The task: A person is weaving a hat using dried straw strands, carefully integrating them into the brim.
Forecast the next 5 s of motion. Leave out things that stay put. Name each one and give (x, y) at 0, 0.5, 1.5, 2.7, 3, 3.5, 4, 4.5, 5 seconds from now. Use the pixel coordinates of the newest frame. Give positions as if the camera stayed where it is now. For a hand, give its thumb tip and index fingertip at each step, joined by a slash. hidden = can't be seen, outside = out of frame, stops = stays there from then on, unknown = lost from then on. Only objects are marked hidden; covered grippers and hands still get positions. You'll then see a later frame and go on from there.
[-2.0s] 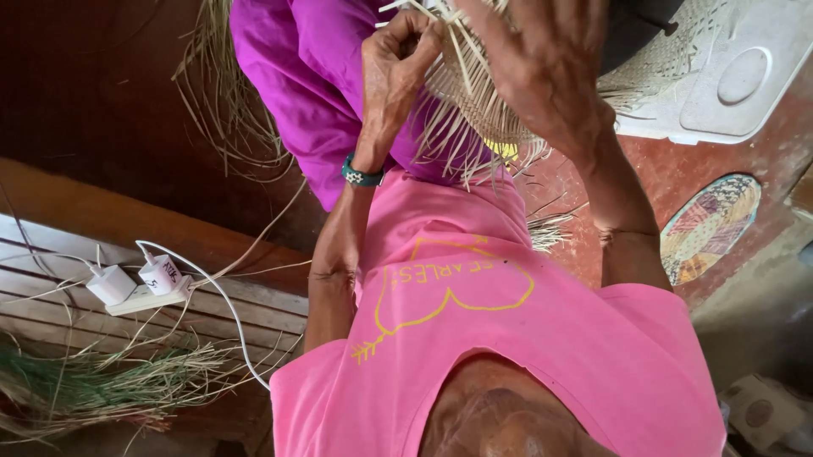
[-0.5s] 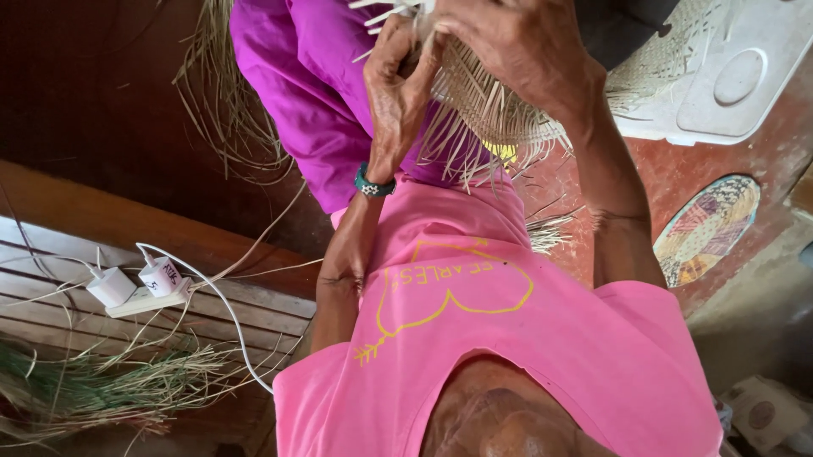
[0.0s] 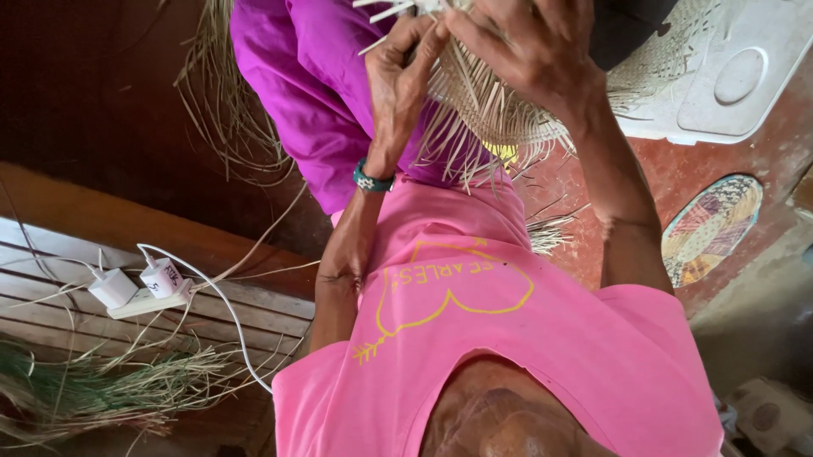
partly woven straw hat: (498, 108) (499, 108) (496, 118) (474, 119) (469, 115) (482, 114) (482, 114) stops
left hand: (443, 32)/(446, 50) (445, 30)/(451, 32) (445, 32)/(435, 23) (427, 37)/(431, 35) (434, 31)/(429, 51) (439, 34)/(438, 38) (438, 29)/(415, 57) (431, 23)/(435, 38) (431, 34)/(448, 36)
right hand: (455, 15)/(449, 16) (446, 2)/(463, 18) (459, 18)/(460, 26) (420, 66)/(457, 62) (445, 51)/(465, 55) (454, 16)/(476, 35) (461, 10)/(477, 32) (472, 22)/(441, 6) (443, 28)/(442, 29)

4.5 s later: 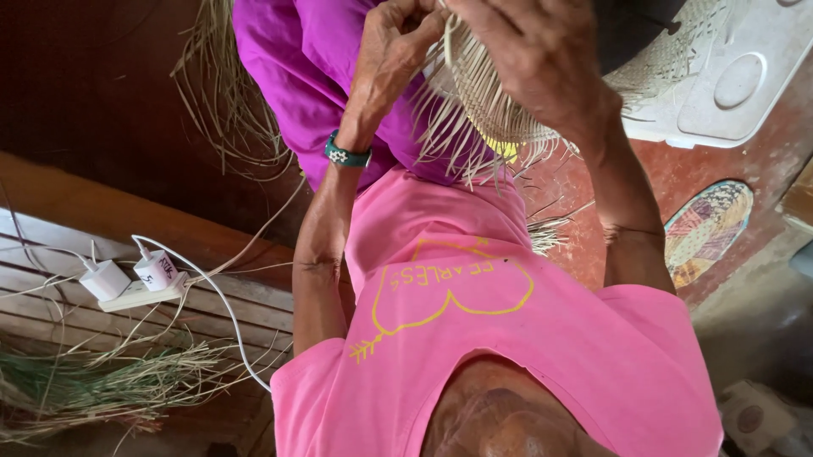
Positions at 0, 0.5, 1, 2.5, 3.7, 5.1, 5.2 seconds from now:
partly woven straw hat: (495, 109) (497, 109) (527, 106) (515, 91) (529, 94) (512, 92) (513, 91)
left hand: (442, 14)/(445, 29) (441, 25)/(458, 27) (473, 37)/(465, 53) (472, 3)/(465, 9) (445, 12)/(448, 13) (445, 9)/(441, 29) (450, 11)/(444, 31)
right hand: (485, 12)/outside (456, 18)/(454, 18) (474, 7)/(489, 6) (501, 27)/(499, 23) outside outside outside

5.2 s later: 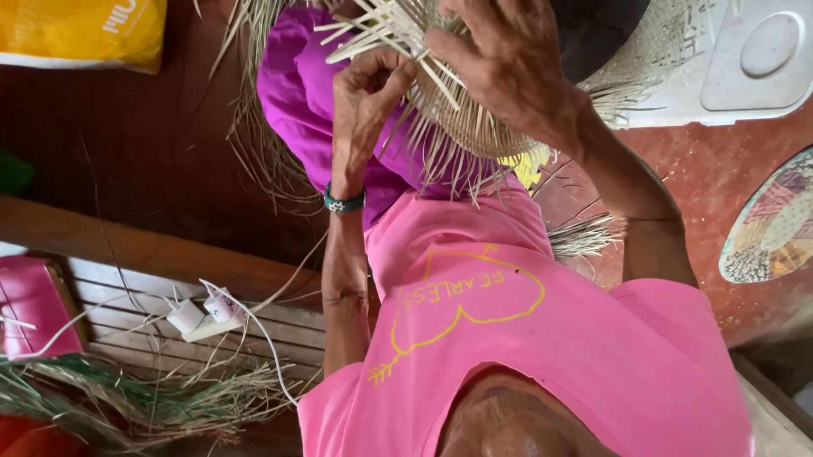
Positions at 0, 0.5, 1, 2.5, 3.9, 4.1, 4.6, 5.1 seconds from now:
partly woven straw hat: (475, 121) (471, 126) (472, 127) (480, 118) (476, 123) (468, 138) (461, 127) (458, 127)
left hand: (407, 65)/(407, 81) (405, 54)/(400, 71) (404, 64)/(411, 67) (412, 52)/(414, 69) (412, 50)/(402, 63) (405, 41)/(392, 73) (404, 49)/(404, 60) (405, 48)/(412, 48)
right hand: (442, 21)/(446, 32) (421, 46)/(405, 35) (409, 53)/(416, 58) unknown

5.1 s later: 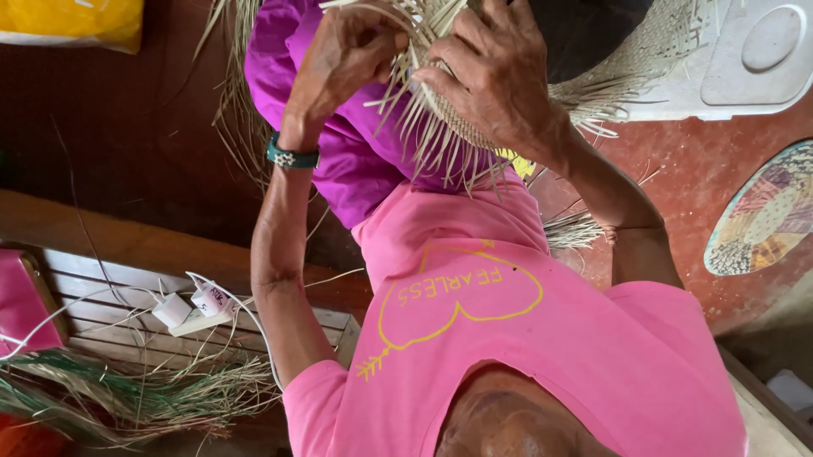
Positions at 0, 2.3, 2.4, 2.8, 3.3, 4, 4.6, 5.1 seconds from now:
partly woven straw hat: (460, 121) (476, 115) (475, 115) (475, 119) (479, 115) (471, 122) (475, 122) (464, 122)
left hand: (406, 36)/(413, 35) (407, 42)/(416, 41) (407, 40)/(414, 33) (413, 30)/(408, 60) (413, 33)/(410, 49) (420, 32)/(416, 52) (416, 27)/(402, 38) (404, 29)/(402, 36)

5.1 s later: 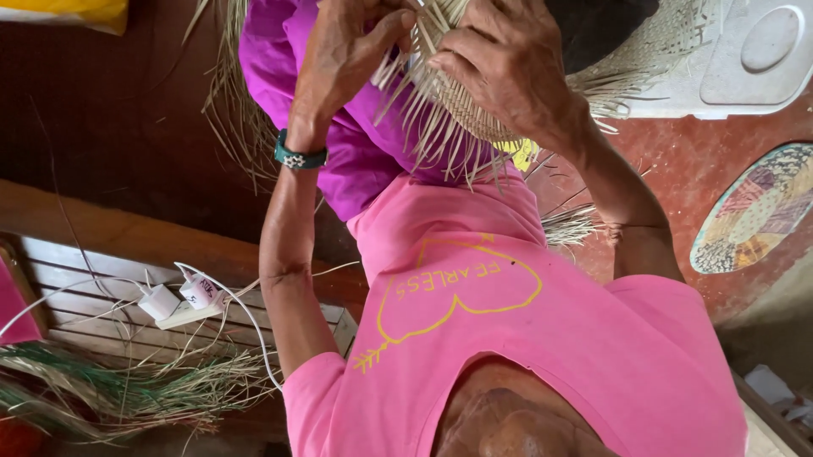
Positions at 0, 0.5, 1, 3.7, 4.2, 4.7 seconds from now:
partly woven straw hat: (473, 112) (462, 116) (470, 113) (486, 114) stops
left hand: (414, 12)/(411, 20) (406, 15)/(409, 22) (414, 17)/(424, 13) (411, 5)/(405, 39) (426, 11)/(423, 38) outside/(398, 42)
right hand: (422, 57)/(452, 52) (427, 33)/(447, 40) (436, 18)/(447, 28) (438, 29)/(426, 21) unknown

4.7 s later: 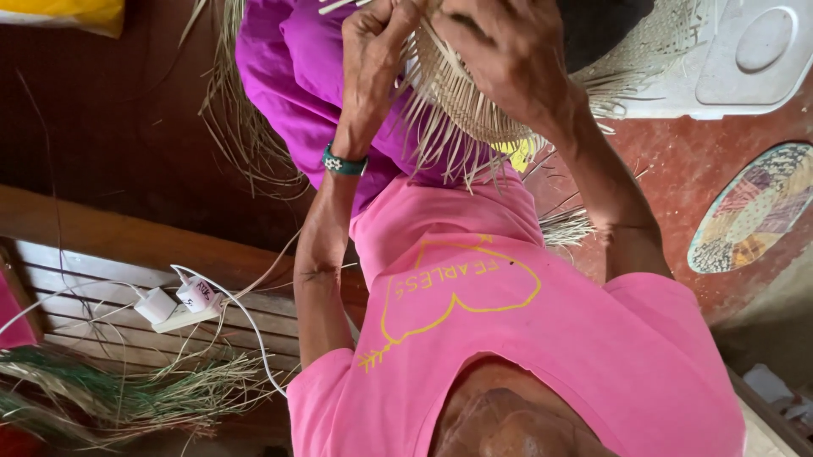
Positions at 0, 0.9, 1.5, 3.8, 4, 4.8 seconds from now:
left hand: outside/(393, 44) (406, 1)/(389, 28) (405, 1)/(400, 21) (407, 4)/(399, 29) (409, 10)/(417, 17) (421, 5)/(424, 26)
right hand: (449, 19)/(445, 24) outside/(435, 12) (422, 51)/(453, 47) (432, 12)/(421, 10) unknown

